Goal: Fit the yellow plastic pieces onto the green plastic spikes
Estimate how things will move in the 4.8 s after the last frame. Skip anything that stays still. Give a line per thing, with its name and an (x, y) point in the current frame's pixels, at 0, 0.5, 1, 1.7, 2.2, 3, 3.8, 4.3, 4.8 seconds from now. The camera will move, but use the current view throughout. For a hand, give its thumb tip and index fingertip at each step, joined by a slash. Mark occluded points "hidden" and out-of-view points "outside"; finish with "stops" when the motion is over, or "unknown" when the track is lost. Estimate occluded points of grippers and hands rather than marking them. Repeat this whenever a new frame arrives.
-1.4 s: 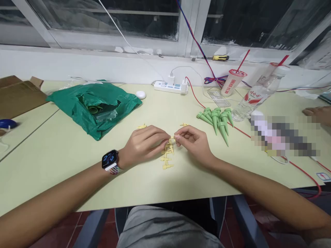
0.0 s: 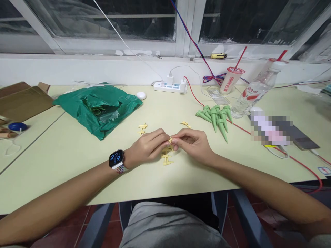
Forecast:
yellow plastic sleeve piece: (170, 140) (168, 141) (168, 139) (169, 141) (168, 141) (153, 119) (151, 132) (139, 136) (140, 136)
yellow plastic pin piece: (172, 141) (171, 141) (173, 139) (172, 140) (172, 140) (186, 123) (187, 129) hidden hidden
yellow plastic sleeve piece: hidden hidden hidden hidden hidden (171, 144) (171, 144) (171, 144) (176, 138)
left hand: (168, 143)/(172, 144) (168, 137)/(159, 148) (165, 139)/(165, 143) (166, 137)/(158, 149) (164, 138)/(158, 148) (151, 120)/(149, 121) (151, 132)/(151, 132) (137, 136)/(138, 136) (136, 138)/(137, 136)
right hand: (172, 142)/(172, 142) (173, 144)/(172, 144) (174, 143)/(173, 142) (174, 143)/(174, 144) (174, 143)/(174, 144) (189, 125)/(187, 125) (190, 130)/(186, 129) (181, 138)/(177, 138) (181, 136)/(174, 137)

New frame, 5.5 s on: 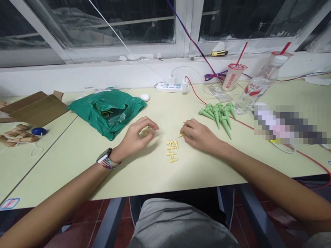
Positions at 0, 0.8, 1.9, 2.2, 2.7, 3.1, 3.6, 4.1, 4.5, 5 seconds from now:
yellow plastic sleeve piece: (182, 135) (175, 134) (175, 134) (176, 132) (174, 133) (165, 123) (146, 123) (147, 121) (145, 123) (149, 123)
yellow plastic pin piece: (184, 134) (179, 133) (178, 134) (180, 132) (179, 133) (184, 126) (190, 129) (190, 129) (190, 130) hidden
left hand: (155, 131)/(158, 131) (175, 137)/(179, 134) (172, 129)/(165, 142) (171, 132)/(167, 142) (171, 132)/(170, 137) (162, 121)/(160, 130) (144, 124)/(144, 125) (144, 121)/(145, 121) (141, 125)/(141, 126) (150, 127)/(154, 122)
right hand: (186, 133)/(182, 136) (179, 134)/(178, 133) (179, 137)/(178, 135) (179, 135)/(179, 133) (179, 135)/(180, 134) (185, 128)/(185, 128) (194, 130)/(192, 131) stops

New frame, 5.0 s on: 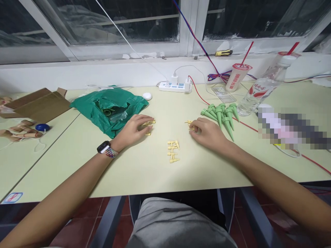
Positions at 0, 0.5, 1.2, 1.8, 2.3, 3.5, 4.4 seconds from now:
yellow plastic sleeve piece: (177, 144) (176, 145) (174, 145) (173, 148) (173, 146) (170, 142) (144, 125)
yellow plastic pin piece: hidden hidden (178, 143) (175, 148) (174, 144) (175, 144) (188, 135)
left hand: (152, 127)/(155, 121) (149, 126)/(154, 125) (172, 149)/(174, 141) (174, 149)/(171, 151) (173, 144)/(171, 148) (169, 145)/(168, 144) (143, 124)/(140, 128)
right hand: (193, 131)/(191, 131) (183, 144)/(174, 147) (180, 145)/(177, 145) (177, 151)/(175, 152) (179, 147)/(175, 150) (175, 146)/(176, 147) (192, 135)/(192, 137)

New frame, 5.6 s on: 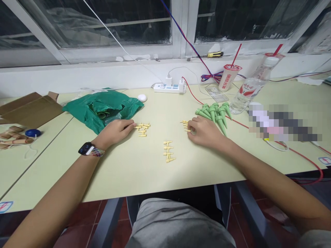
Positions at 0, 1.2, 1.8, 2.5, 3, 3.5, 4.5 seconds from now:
left hand: (136, 124)/(131, 132) (161, 141)/(165, 138) (166, 141)/(163, 137) (167, 143)/(167, 143) (164, 143)/(164, 148) (164, 139)/(159, 149) (166, 137)/(159, 149)
right hand: (191, 131)/(191, 132) (175, 143)/(170, 141) (169, 144)/(165, 138) (167, 145)/(175, 142) (168, 146)/(173, 144) stops

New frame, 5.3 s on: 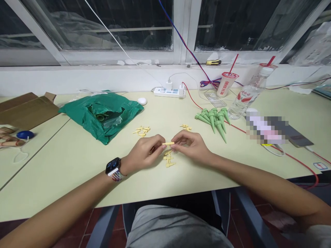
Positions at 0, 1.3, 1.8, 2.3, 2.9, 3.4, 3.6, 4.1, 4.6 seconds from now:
yellow plastic sleeve piece: (167, 143) (144, 130) (142, 132) (142, 132) hidden hidden hidden hidden hidden
yellow plastic pin piece: (172, 143) (188, 133) (187, 134) (189, 134) hidden hidden hidden hidden hidden
left hand: (165, 146)/(163, 149) (139, 129)/(140, 130) (138, 131)/(139, 133) (138, 126)/(140, 130) (136, 123)/(141, 128) (161, 152)/(163, 143) (163, 151)/(167, 150) (162, 149)/(164, 151) (164, 147)/(158, 156)
right hand: (170, 149)/(173, 144) (191, 134)/(190, 135) (191, 134)/(190, 135) (173, 155)/(165, 155) (181, 147)/(172, 148) (169, 149)/(172, 150) (166, 151)/(171, 151) (166, 154)/(171, 151) (167, 157)/(172, 154)

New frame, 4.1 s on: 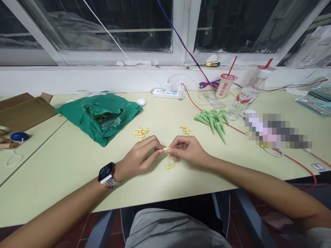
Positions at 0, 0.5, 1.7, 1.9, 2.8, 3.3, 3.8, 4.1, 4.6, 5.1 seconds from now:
yellow plastic sleeve piece: (166, 149) (168, 151) (167, 149) (166, 150) (146, 131) (139, 131) (140, 131) (140, 131) hidden hidden
yellow plastic pin piece: (169, 148) (171, 151) (171, 149) (170, 150) (187, 129) (186, 128) hidden hidden hidden hidden
yellow plastic sleeve with pin: (172, 156) (172, 156) (172, 156) (172, 156) (172, 156) (172, 156) (172, 156) (171, 155) (175, 152) (175, 148)
left hand: (162, 150)/(164, 153) (164, 148)/(158, 157) (162, 150)/(163, 152) (163, 152)/(158, 158) (143, 130)/(144, 133) (134, 129)/(136, 131) (135, 129)/(137, 131) (135, 129)/(138, 130) (140, 132)/(142, 133) (145, 136)/(148, 137)
right hand: (167, 155)/(171, 152) (167, 158)/(172, 155) (170, 153)/(173, 152) (169, 154)/(173, 154) (189, 130)/(189, 130) (190, 128)/(189, 130) (186, 137)/(183, 139) (177, 156)/(169, 152) (179, 151)/(175, 154) (180, 146)/(175, 148)

